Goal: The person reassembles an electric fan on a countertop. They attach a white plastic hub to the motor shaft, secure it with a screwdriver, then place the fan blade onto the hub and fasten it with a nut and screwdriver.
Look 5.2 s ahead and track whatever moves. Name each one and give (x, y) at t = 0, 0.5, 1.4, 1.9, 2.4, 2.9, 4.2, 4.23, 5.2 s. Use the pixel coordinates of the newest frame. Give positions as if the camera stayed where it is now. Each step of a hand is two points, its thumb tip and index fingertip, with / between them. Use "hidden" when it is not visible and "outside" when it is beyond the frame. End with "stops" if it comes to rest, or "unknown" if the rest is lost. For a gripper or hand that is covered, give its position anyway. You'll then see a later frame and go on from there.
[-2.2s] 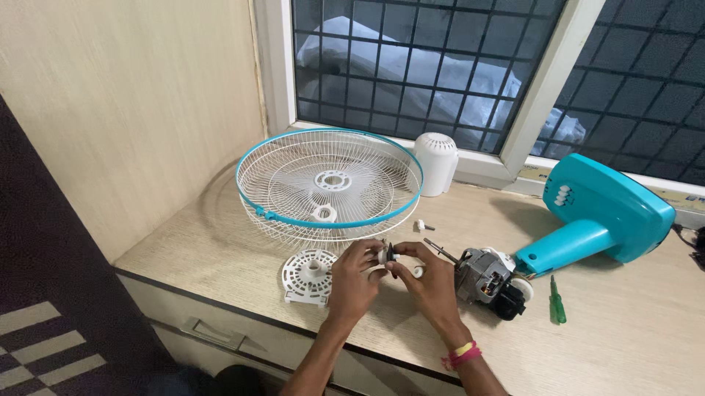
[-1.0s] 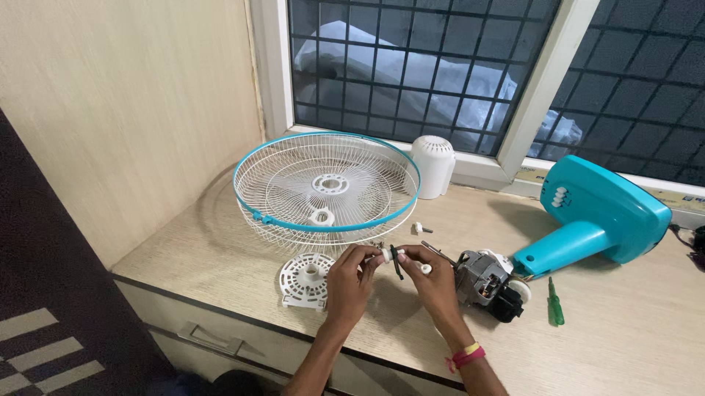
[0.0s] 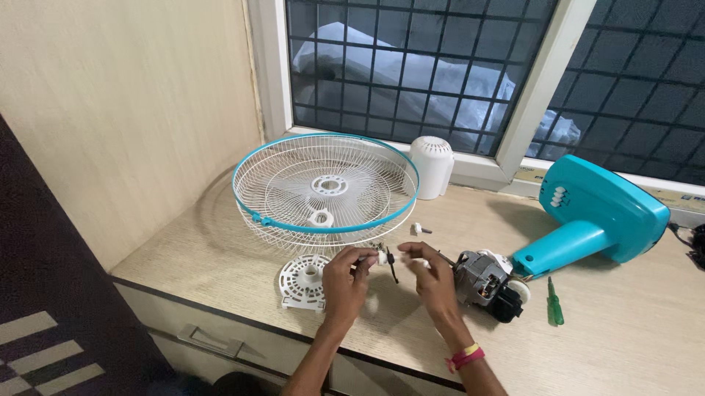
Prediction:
white plastic oscillation knob: (419, 262) (414, 251) (406, 257) (403, 259) (409, 260) stops
right hand: (410, 260)/(404, 253) (415, 254)/(410, 241) (404, 261)/(405, 253) (403, 256)/(401, 257) (395, 264)/(397, 253) (405, 254)/(402, 261) (405, 262)/(408, 245) stops

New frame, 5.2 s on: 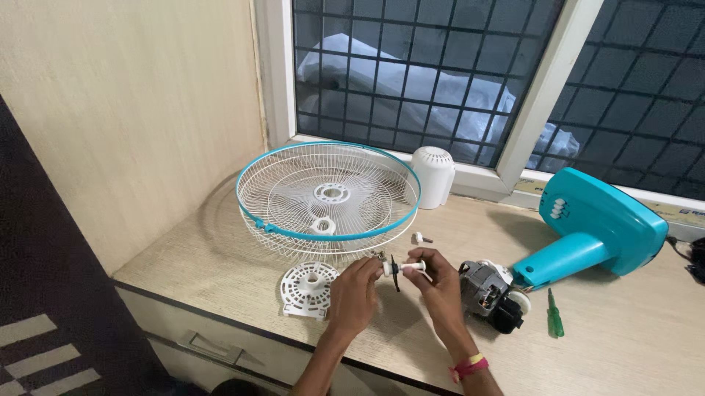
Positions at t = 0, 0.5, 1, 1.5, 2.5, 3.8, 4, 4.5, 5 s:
right hand: (404, 268)/(407, 256) (404, 268)/(407, 270) (416, 259)/(409, 268) (415, 265)/(414, 258) (403, 278)/(404, 271) (405, 261)/(406, 269) (404, 263)/(404, 273) (408, 262)/(406, 275) (414, 269)/(407, 271)

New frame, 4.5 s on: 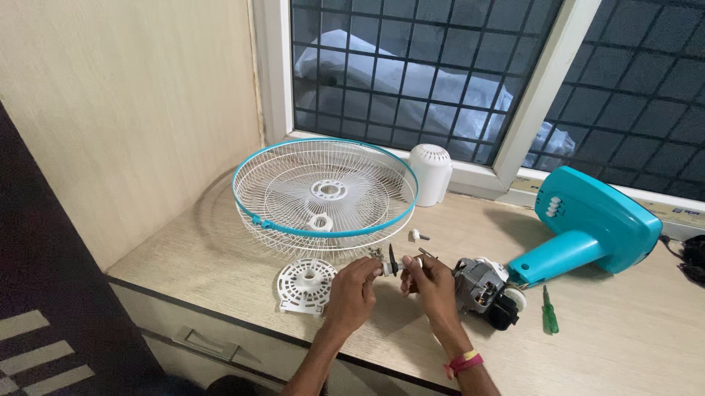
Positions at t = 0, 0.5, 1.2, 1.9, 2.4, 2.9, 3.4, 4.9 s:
black gearbox cover with white gear: (391, 264) (398, 269) (428, 309) (491, 328) (499, 323) (499, 321) (506, 319) (500, 311)
white plastic oscillation knob: (411, 263) (416, 269) (446, 330) (478, 346) (488, 343) (486, 338) (493, 337) (485, 327)
left hand: (373, 273)/(381, 267) (375, 276)/(383, 265) (424, 301)/(434, 295) (480, 319)/(486, 327) (492, 323)/(486, 315) (491, 321)/(480, 319) (497, 319)/(476, 294) (494, 308)/(498, 292)
right hand: (406, 260)/(404, 273) (412, 267)/(405, 269) (441, 330)/(441, 298) (486, 348)/(497, 337) (498, 348)/(507, 339) (497, 346)/(509, 342) (508, 333)/(531, 315) (500, 326)/(506, 309)

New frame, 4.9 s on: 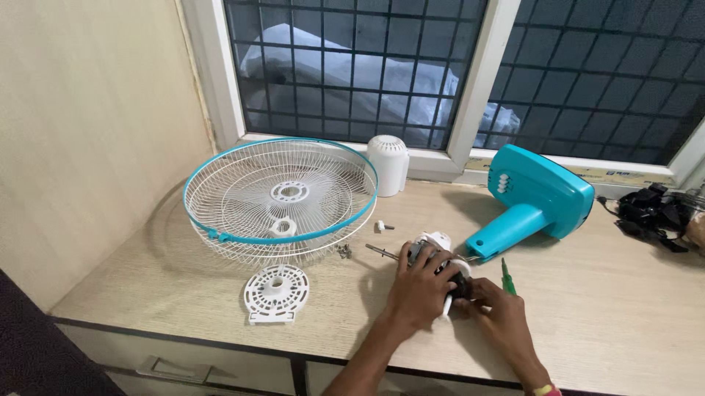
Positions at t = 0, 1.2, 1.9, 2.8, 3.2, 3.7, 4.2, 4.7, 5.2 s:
white plastic oscillation knob: (447, 305) (465, 290) hidden (462, 292) (462, 292) (461, 290) (460, 293) (463, 286) (463, 287)
green screwdriver: (507, 279) (507, 279) (507, 279) (507, 279) (507, 279) (507, 279) (510, 280) (501, 280) (486, 284)
left hand: (453, 286)/(455, 270) (460, 268)/(448, 254) (456, 281)/(446, 261) (458, 266)/(447, 254) (459, 265)/(448, 255) (458, 267)/(450, 256) (460, 271)/(450, 257) (458, 259)/(441, 248) (460, 260)/(442, 249)
right hand: (461, 301)/(465, 284) (350, 256)/(349, 254) (443, 252)/(439, 234) (467, 267)/(473, 265) (466, 265)/(465, 259) (499, 283)/(496, 264) (516, 292)/(524, 281) (500, 278)/(503, 276) (481, 283)/(483, 279)

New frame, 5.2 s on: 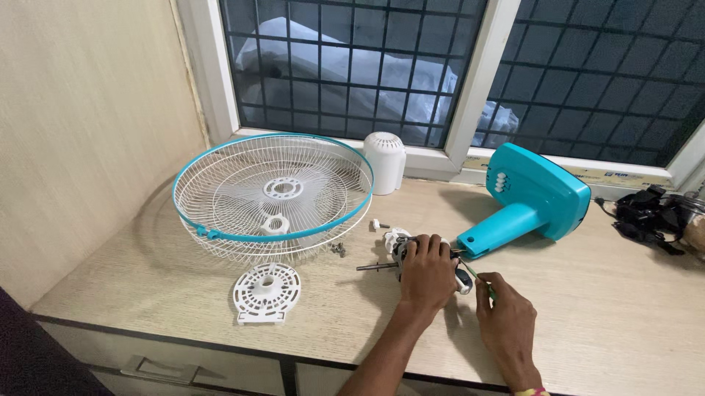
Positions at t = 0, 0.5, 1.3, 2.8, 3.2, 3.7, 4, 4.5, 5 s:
left hand: (458, 260)/(440, 249) (456, 260)/(440, 251) (457, 263)/(444, 252) (448, 263)/(442, 249) (448, 269)/(443, 247) (459, 263)/(452, 241) (441, 265)/(433, 239) (322, 261)/(330, 247) (325, 258)/(314, 246)
right hand: (480, 283)/(482, 279) (477, 281)/(484, 283) (473, 276)/(475, 280) (468, 276)/(473, 281) (472, 270)/(463, 285) (495, 285)/(500, 288) (480, 277)/(498, 273) (489, 275)/(490, 268) (488, 277)/(491, 274)

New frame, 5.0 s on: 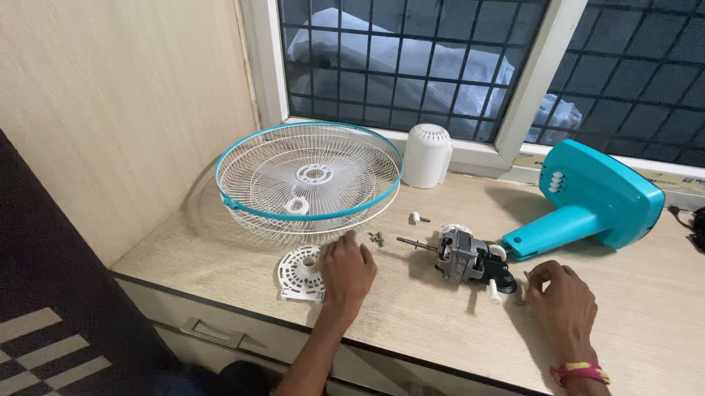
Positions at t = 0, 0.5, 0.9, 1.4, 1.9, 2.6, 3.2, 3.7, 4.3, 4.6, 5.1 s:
black gearbox cover with white gear: (499, 278) (499, 278) (523, 281) (532, 281) (531, 281) (531, 281) (524, 281) (526, 272) (528, 278) (525, 280) (516, 264)
white plastic oscillation knob: (493, 290) (493, 290) (519, 299) (533, 300) (532, 301) (531, 301) (533, 302) (534, 301) (532, 298) (527, 300) (521, 281)
grey metal fan motor: (462, 255) (462, 255) (487, 261) (496, 265) (495, 264) (495, 265) (496, 264) (494, 259) (492, 262) (491, 262) (486, 257)
green screwdriver: (527, 279) (527, 279) hidden hidden hidden hidden hidden hidden (545, 290) (557, 311) (537, 295)
left hand: (362, 246)/(352, 233) (415, 259)/(393, 231) (427, 274)/(411, 237) (368, 247)/(368, 233) (384, 258)/(393, 241) (381, 241)/(384, 241) (474, 273)/(469, 275) (492, 282)/(491, 281) (515, 290)/(523, 252) (521, 280)/(526, 262) (512, 260)/(510, 241)
right hand: (532, 282)/(535, 280) (537, 276)/(539, 273) (545, 260)/(536, 258) (553, 261)/(541, 261) (548, 260)/(544, 264) (550, 263)/(546, 263) (510, 287)/(516, 278) (506, 288)/(509, 277) (548, 294)/(548, 290) (540, 301)/(537, 294) (511, 287)/(521, 279)

